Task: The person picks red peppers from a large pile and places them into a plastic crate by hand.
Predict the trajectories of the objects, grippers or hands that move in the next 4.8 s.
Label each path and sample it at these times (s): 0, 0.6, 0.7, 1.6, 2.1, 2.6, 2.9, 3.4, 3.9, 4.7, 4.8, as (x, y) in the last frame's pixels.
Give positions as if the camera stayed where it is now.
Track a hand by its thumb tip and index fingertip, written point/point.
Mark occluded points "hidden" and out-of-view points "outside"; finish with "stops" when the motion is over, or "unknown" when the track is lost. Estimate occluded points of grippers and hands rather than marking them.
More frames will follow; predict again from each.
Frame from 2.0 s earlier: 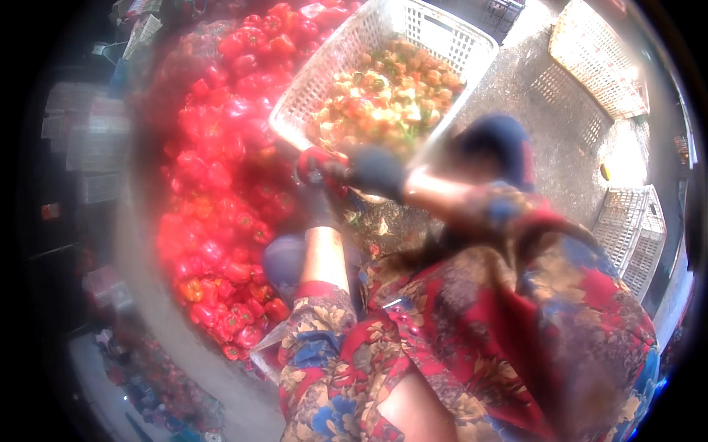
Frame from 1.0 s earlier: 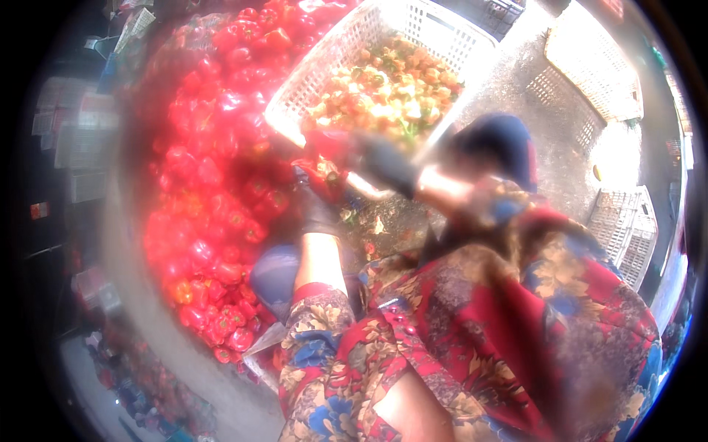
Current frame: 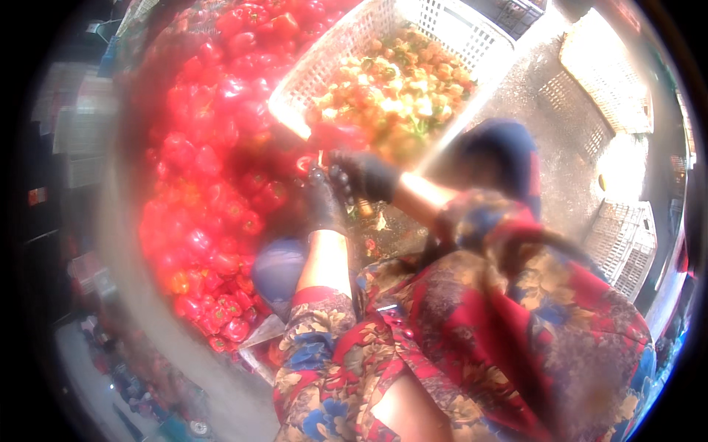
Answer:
small knife: (322, 161) (353, 157) (345, 164) (350, 167) (344, 166) (341, 167) (334, 174) (337, 157) (349, 138) (370, 105) (391, 96)
left hand: (316, 162)/(334, 166) (305, 161)/(322, 159) (305, 163)/(321, 160) (305, 163)/(319, 163) (306, 165)/(307, 169) (303, 166)/(321, 163) (313, 174)/(313, 162) (310, 167)/(300, 164) (313, 156)/(299, 151) (319, 164)/(304, 155) (320, 166)/(306, 154)
right hand: (333, 160)/(332, 175) (346, 166)/(346, 183) (342, 171)/(344, 190) (350, 189)/(353, 203) (360, 208)/(355, 203) (352, 176)/(342, 189) (352, 191)/(341, 196) (326, 168)/(333, 160) (337, 164)/(338, 176) (370, 123)/(361, 113) (374, 112)/(369, 107)

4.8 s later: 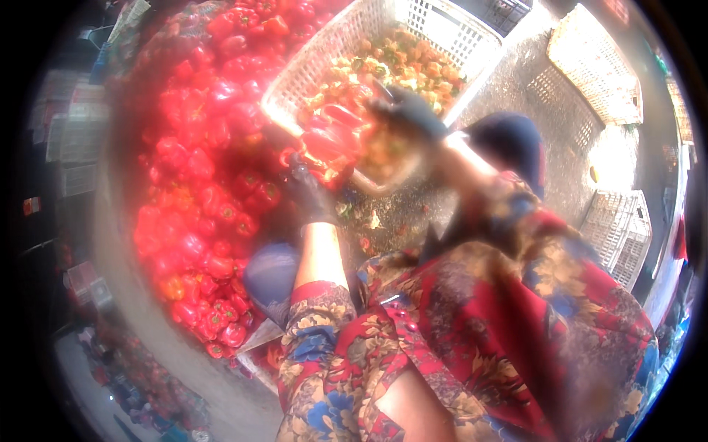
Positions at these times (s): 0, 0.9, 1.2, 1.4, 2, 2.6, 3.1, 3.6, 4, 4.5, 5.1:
small knife: (383, 92) (364, 105) (364, 100) (355, 65) (149, 183) (163, 310) (175, 292) (183, 278) (193, 233) hidden hidden
red bell pepper: (331, 139) (318, 133) (300, 151) (312, 136) (173, 271) (273, 356) hidden hidden hidden hidden hidden
left hand: (314, 164)/(300, 153) (282, 157)/(302, 149) (285, 172)/(277, 161) (278, 161)/(271, 150) (171, 300)/(173, 282) (272, 350)/(260, 351) (265, 384)/(256, 385) (253, 344)/(250, 345) (252, 350)/(245, 351) (249, 345)/(239, 350) (268, 349)/(256, 353)
right hand: (366, 107)/(362, 104) (357, 144)/(348, 129) (362, 120)/(362, 110) (343, 110)/(328, 85) (186, 208)/(177, 200) (189, 327)/(176, 310) (261, 360)/(255, 359) (198, 284)/(196, 287) (214, 238)/(208, 235) (223, 237)/(217, 234) (293, 134)/(277, 126)

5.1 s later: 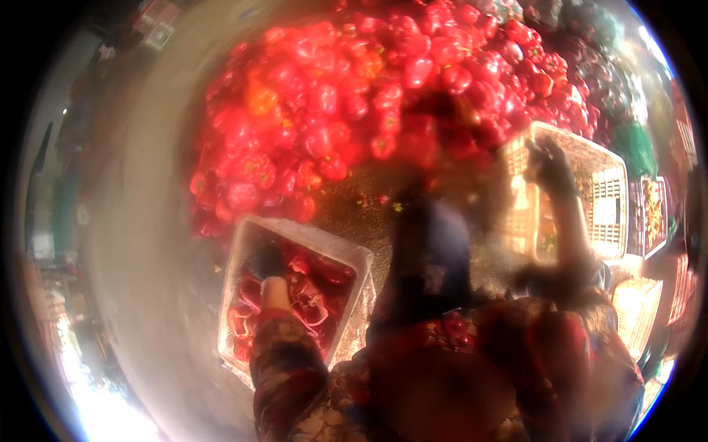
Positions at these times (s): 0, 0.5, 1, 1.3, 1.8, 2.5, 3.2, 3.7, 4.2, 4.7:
small knife: hidden hidden hidden hidden (535, 132) (533, 193) (541, 172) hidden hidden hidden
red bell pepper: hidden (314, 139) (320, 134) (330, 126) (484, 113) (522, 164) (530, 174) (539, 180) (527, 187) (538, 191)
left hand: (265, 241)/(250, 231) (326, 147)/(291, 140) (331, 136)/(297, 131) (353, 125)/(318, 109) (496, 146)/(490, 86) (530, 147)/(525, 150) (543, 166)/(531, 159) (535, 168)/(528, 164) (517, 159)/(516, 165) (532, 177)/(524, 173)
right hand: (525, 162)/(523, 144) (551, 214)/(545, 205) (547, 211)/(548, 191) (553, 187)/(548, 180) (535, 154)/(523, 154) (528, 215)/(526, 206) (528, 191)/(539, 164) (548, 190)/(561, 170) (545, 189)/(542, 180) (573, 186)/(569, 181)

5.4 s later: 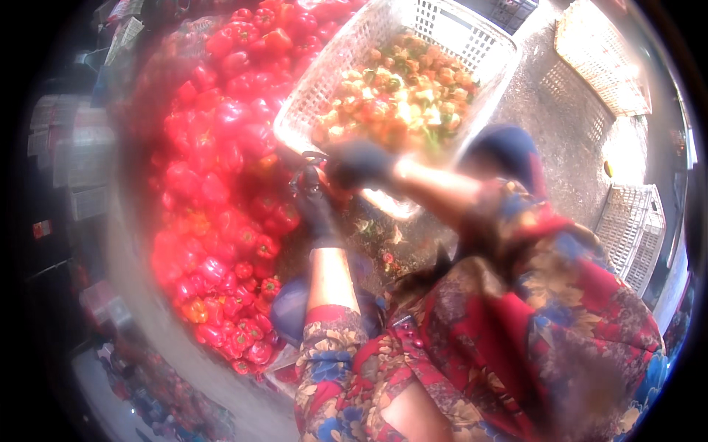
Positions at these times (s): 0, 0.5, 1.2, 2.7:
small knife: (316, 156) (299, 151) (271, 144) (242, 162)
red bell pepper: (327, 179) (324, 184) (252, 221) (316, 360)
left hand: (304, 170)/(311, 165) (288, 177)/(301, 170) (208, 222)/(216, 214) (321, 353)/(316, 351)
right hand: (334, 177)/(340, 174) (362, 168)/(355, 162) (307, 166)/(291, 172) (281, 183)/(250, 172)

